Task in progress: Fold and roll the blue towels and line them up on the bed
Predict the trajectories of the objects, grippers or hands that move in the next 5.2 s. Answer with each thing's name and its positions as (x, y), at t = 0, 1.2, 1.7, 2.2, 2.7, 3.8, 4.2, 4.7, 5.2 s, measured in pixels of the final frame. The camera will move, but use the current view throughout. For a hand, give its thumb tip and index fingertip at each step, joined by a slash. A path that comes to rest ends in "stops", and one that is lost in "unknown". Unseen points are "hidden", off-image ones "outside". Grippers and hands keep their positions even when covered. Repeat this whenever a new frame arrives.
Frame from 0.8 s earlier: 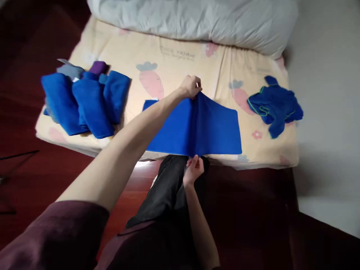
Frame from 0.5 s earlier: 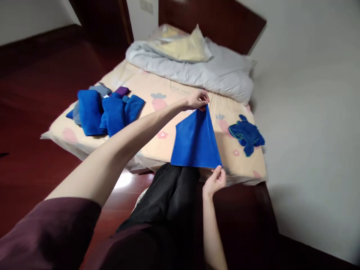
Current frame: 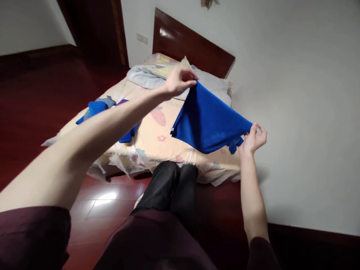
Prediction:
blue towel: (207, 122) (185, 132) (181, 124) (174, 123) (170, 139) (171, 144) (171, 144) (170, 145) (169, 146)
left hand: (199, 85)/(198, 81) (161, 109)/(162, 102) (166, 99)/(161, 96) (152, 125)/(151, 118) (149, 147)/(145, 142) (151, 155)/(145, 154) (154, 145)/(150, 145) (160, 128)/(156, 129) (158, 125)/(157, 125)
right hand: (259, 120)/(254, 122) (225, 138)/(229, 136) (211, 120)/(214, 119) (192, 142)/(195, 138) (184, 155)/(189, 152) (184, 163)/(187, 160) (186, 156)/(188, 154) (185, 139)/(187, 138) (183, 132)/(185, 133)

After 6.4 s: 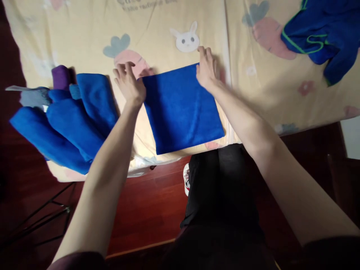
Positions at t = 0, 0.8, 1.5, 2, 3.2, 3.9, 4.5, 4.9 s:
blue towel: (181, 109) (178, 104) (180, 109) (183, 113) (182, 114) (183, 116) (189, 129) (189, 128)
left hand: (144, 80)/(136, 67) (184, 117)/(177, 103) (175, 137)/(166, 124) (171, 154)/(160, 142) (162, 151)/(157, 147) (161, 150)/(160, 155) (166, 158)/(161, 163) (167, 159)/(164, 155)
right hand: (195, 63)/(196, 50) (182, 114)/(180, 95) (203, 126)/(202, 111) (223, 133)/(221, 122) (226, 139)/(222, 129) (227, 139)/(218, 134) (228, 149)/(222, 147) (228, 146)/(222, 141)

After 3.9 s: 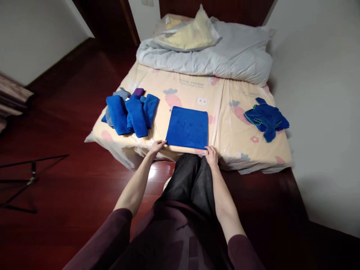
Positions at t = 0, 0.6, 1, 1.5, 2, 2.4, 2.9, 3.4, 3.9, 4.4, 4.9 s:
left hand: (168, 141)/(164, 145) (168, 147)/(163, 150) (169, 147)/(168, 145) (167, 148)/(167, 146) (168, 144)/(167, 142) (169, 143)/(166, 144) (169, 142)/(166, 143) (168, 142)/(167, 142) (169, 141)/(165, 142) (169, 141)/(165, 141) (166, 140)/(163, 141)
right hand: (208, 151)/(204, 147) (207, 156)/(204, 155) (207, 154)/(205, 151) (207, 156)/(204, 151) (205, 155)/(199, 149) (207, 154)/(202, 149) (207, 147)/(206, 150) (207, 144)/(206, 144) (207, 145)/(206, 149) stops

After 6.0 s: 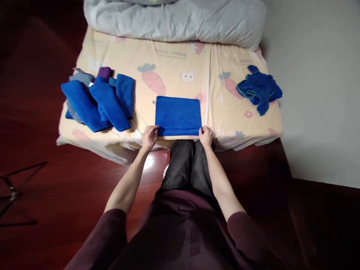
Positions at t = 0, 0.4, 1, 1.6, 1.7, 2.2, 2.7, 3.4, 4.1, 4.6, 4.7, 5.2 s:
left hand: (159, 131)/(159, 128) (164, 137)/(162, 129) (157, 135)/(162, 129) (158, 128)/(157, 126) (158, 128)/(157, 126) (158, 128)/(157, 127) (157, 128)/(156, 127) (153, 125)/(154, 129) stops
right hand: (201, 128)/(200, 128) (201, 129)/(200, 129) (193, 132)/(194, 127) (201, 134)/(197, 126) (201, 134)/(196, 127) (202, 134)/(197, 128) (203, 134)/(198, 127) (200, 126)/(199, 130) stops

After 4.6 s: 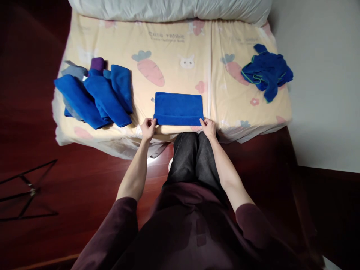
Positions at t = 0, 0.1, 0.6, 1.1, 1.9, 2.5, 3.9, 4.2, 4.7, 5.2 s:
left hand: (155, 119)/(154, 122) (155, 119)/(154, 122) (156, 119)/(154, 122) (157, 120)/(153, 119) (162, 123)/(157, 117) (159, 122)/(157, 116) (157, 120)/(155, 119) (156, 119)/(154, 119) stops
right hand: (201, 119)/(203, 126) (201, 119)/(203, 126) (201, 119)/(203, 126) (201, 120)/(204, 125) (201, 121)/(198, 118) (203, 125)/(199, 117) (204, 123)/(200, 117) stops

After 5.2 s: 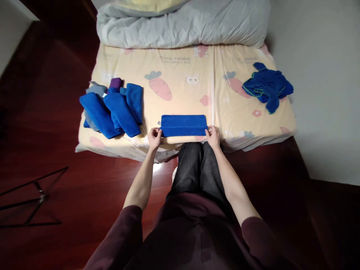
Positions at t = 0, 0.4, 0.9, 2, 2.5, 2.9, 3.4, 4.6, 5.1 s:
left hand: (161, 129)/(159, 130) (163, 130)/(162, 130) (167, 133)/(164, 129) (163, 130)/(162, 130) (163, 130)/(161, 129) (161, 129)/(161, 128) (161, 127)/(159, 129) (162, 129)/(159, 130) (163, 130)/(159, 129)

